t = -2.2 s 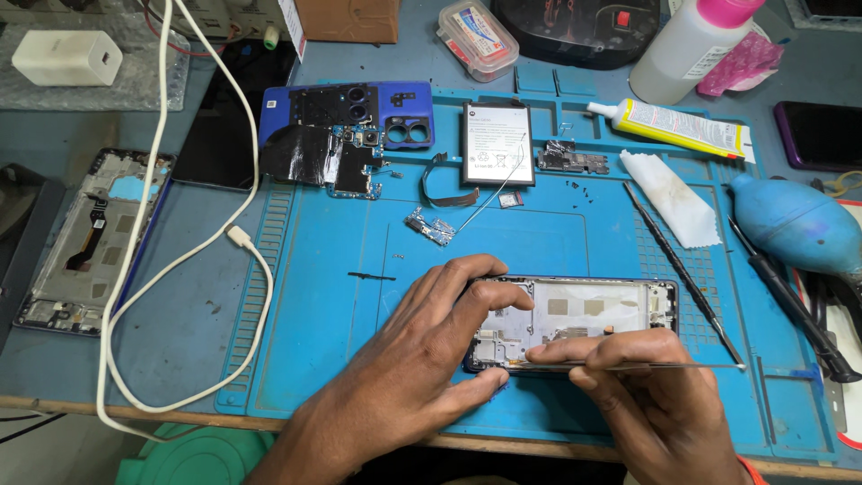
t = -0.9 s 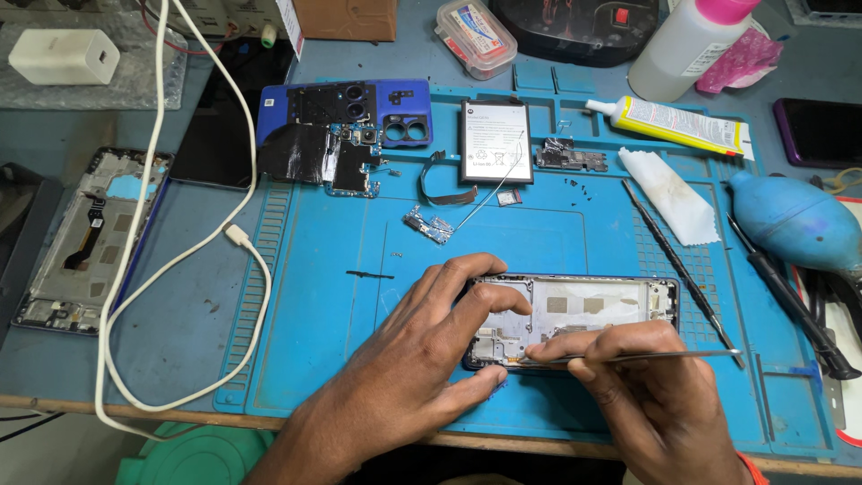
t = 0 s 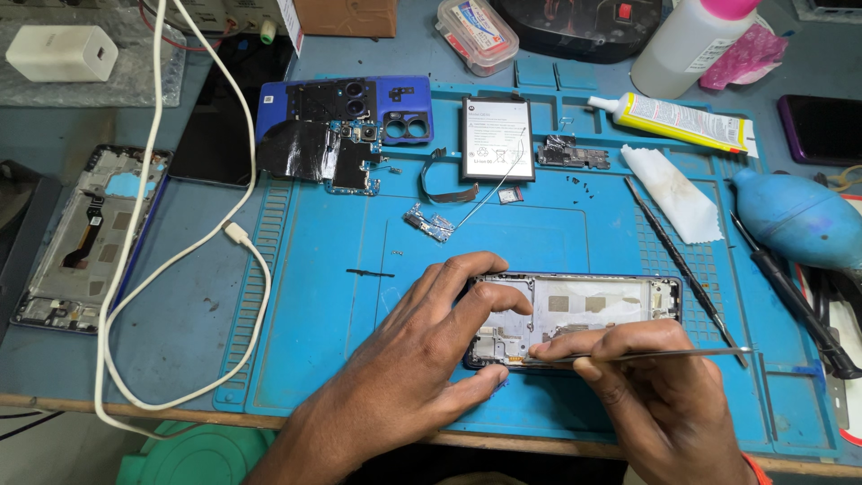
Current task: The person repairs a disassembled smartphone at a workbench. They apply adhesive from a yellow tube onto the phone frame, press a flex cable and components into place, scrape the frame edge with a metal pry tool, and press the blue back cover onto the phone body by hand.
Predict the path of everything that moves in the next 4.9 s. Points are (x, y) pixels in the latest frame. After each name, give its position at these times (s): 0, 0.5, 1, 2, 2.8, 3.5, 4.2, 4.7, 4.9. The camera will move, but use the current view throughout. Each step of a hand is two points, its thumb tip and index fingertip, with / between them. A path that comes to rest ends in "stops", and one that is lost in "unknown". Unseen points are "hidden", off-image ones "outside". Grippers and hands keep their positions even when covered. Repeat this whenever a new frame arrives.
left hand: (497, 382)/(517, 302) (500, 381)/(517, 302) (498, 380)/(515, 301) (497, 365)/(517, 297) (502, 360)/(515, 292) stops

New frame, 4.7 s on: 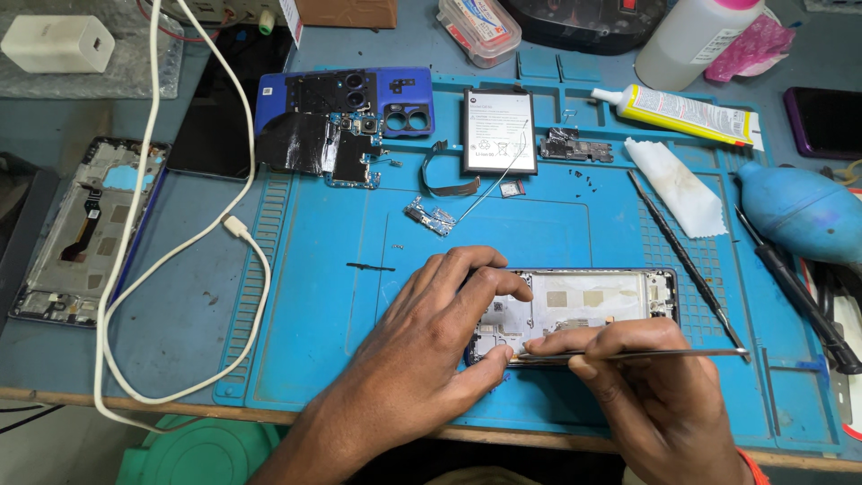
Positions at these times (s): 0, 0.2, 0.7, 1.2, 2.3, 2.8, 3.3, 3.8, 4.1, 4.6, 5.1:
metal tweezers: (633, 354) (633, 353) (647, 349) (679, 351) (661, 338) (671, 343) (631, 342) (632, 341) (628, 344) (624, 342) (733, 250)
left hand: (504, 354)/(517, 288) (506, 354)/(519, 288) (505, 355)/(518, 289) (504, 388)/(530, 293) (489, 392)/(470, 374) (486, 405)/(476, 389) (494, 373)/(507, 278) (495, 376)/(506, 291) (498, 376)/(506, 295) (497, 373)/(505, 291) (356, 268)/(361, 243)
right hand: (581, 366)/(600, 349) (583, 363)/(600, 349) (595, 359)/(615, 345) (621, 351)/(641, 333) (605, 347)/(624, 326) (611, 347)/(634, 326) (585, 353)/(601, 339) (587, 355)/(604, 341) (585, 357)/(599, 343) (580, 356)/(597, 342) (706, 262)/(705, 222)

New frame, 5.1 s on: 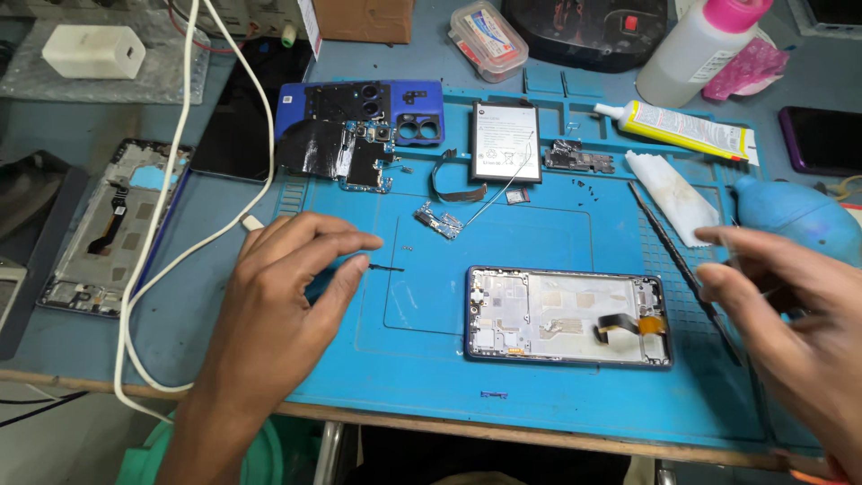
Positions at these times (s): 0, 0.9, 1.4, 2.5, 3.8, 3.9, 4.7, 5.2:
blue-edged phone frame with flex cable: (567, 317) (565, 313) (592, 270) (593, 257) (596, 283) stops
metal tweezers: (727, 259) (668, 267) (639, 227) stops
small dark blue side button: hidden hidden (463, 340) hidden (624, 332) (625, 333) (595, 298) hidden
left hand: (364, 270)/(369, 246) (480, 365)/(502, 279) (492, 276)/(491, 264) (503, 270)/(509, 245) (505, 307)/(505, 281) (505, 307)/(505, 281) (513, 313)/(513, 286) (514, 313)/(519, 285)
right hand: (705, 274)/(705, 234) (670, 285)/(682, 230) (727, 292)/(739, 275) (484, 364)/(497, 348) (638, 348)/(631, 329) (637, 349)/(632, 330) (601, 320)/(617, 298) (627, 310)/(638, 300)

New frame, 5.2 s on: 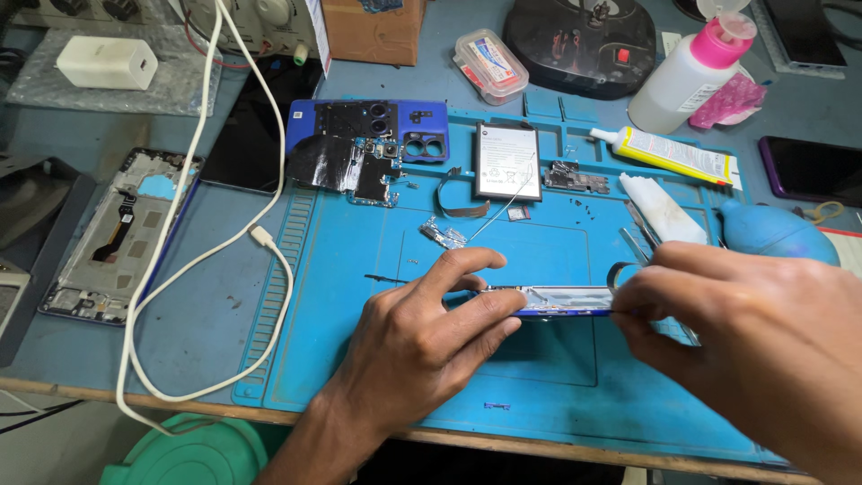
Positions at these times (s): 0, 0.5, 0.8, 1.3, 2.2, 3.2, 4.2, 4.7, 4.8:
blue-edged phone frame with flex cable: (590, 300) (589, 302) (590, 303) (592, 302) (584, 302) (588, 299) (587, 281) stops
small dark blue side button: hidden hidden hidden hidden hidden (584, 313) (588, 281) (587, 279) hidden
left hand: (512, 326)/(517, 299) (510, 329)/(515, 302) (511, 329)/(516, 305) (510, 328)/(515, 301) (513, 330)/(518, 303) (512, 327)/(517, 298) (499, 308)/(576, 285) (496, 307)/(574, 280) (493, 306)/(572, 277)
right hand: (619, 326)/(629, 316) (610, 334)/(621, 318) (623, 345)/(621, 331) (644, 339)/(647, 326) (599, 336)/(612, 319) (607, 331)/(596, 316) (613, 301)/(599, 274) stops

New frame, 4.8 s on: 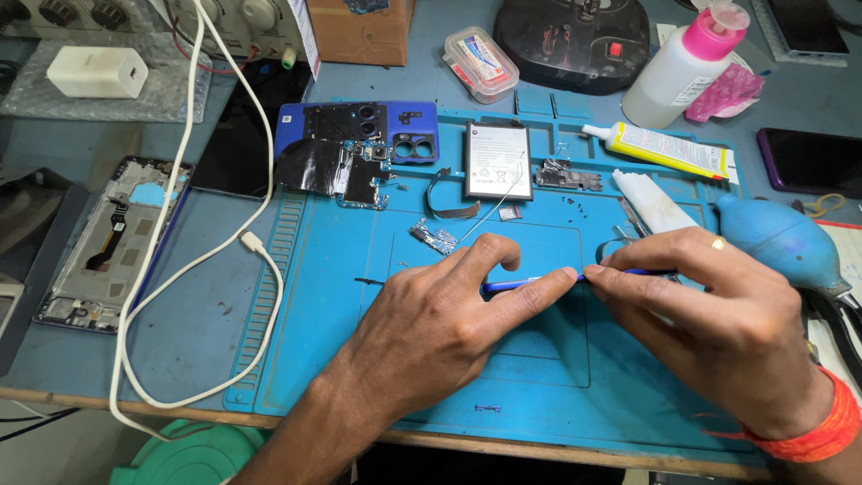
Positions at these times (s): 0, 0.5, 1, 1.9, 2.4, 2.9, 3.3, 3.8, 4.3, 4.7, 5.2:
left hand: (488, 306)/(567, 276) (491, 306)/(571, 279) (494, 309)/(575, 278) (494, 310)/(581, 277) (499, 312)/(580, 281) (498, 315)/(573, 286) (495, 315)/(571, 283) (498, 319)/(557, 280) (499, 314)/(560, 284) (503, 314)/(560, 285) (507, 317)/(563, 288)
right hand: (609, 298)/(596, 270) (610, 298)/(595, 274) (614, 298)/(597, 273) (607, 300)/(595, 276) (613, 304)/(596, 278) (615, 304)/(593, 279) (612, 305)/(590, 278) (597, 310)/(592, 286) (608, 307)/(602, 281) (601, 308)/(603, 288) (610, 308)/(605, 286)

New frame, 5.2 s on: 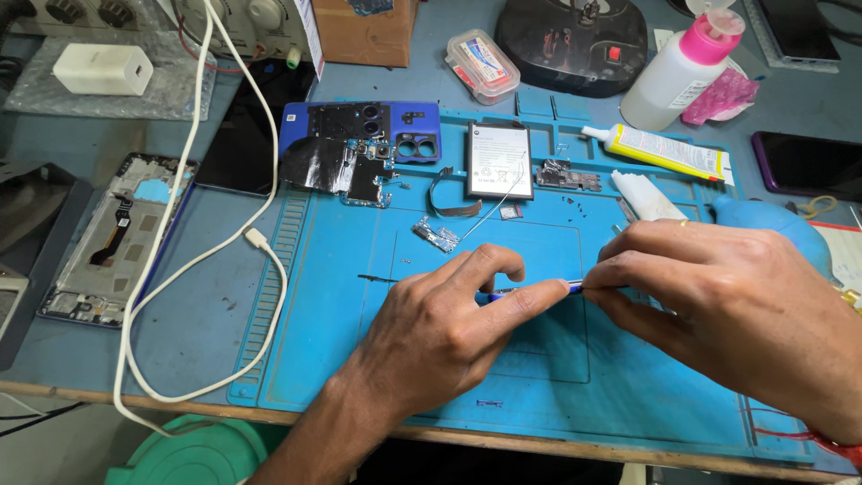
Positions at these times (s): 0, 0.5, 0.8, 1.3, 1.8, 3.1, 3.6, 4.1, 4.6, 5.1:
blue-edged phone frame with flex cable: (576, 287) (576, 286) (577, 286) (577, 285) (577, 284) (567, 306) (570, 327) (575, 325) (590, 318) (591, 321)
left hand: (507, 315)/(563, 287) (505, 315)/(564, 287) (505, 313)/(564, 284) (499, 313)/(561, 282) (498, 312)/(562, 279) (536, 364)/(542, 296) (555, 389)/(550, 275) (547, 391)/(556, 277) (551, 387)/(583, 292) (558, 388)/(577, 293)
right hand: (608, 306)/(603, 285) (603, 307)/(603, 289) (614, 306)/(593, 279) (628, 306)/(589, 281) (619, 307)/(586, 281) (607, 342)/(594, 321) (580, 384)/(609, 374) (583, 394)/(602, 390) (593, 406)/(617, 404) (596, 424)/(618, 410)

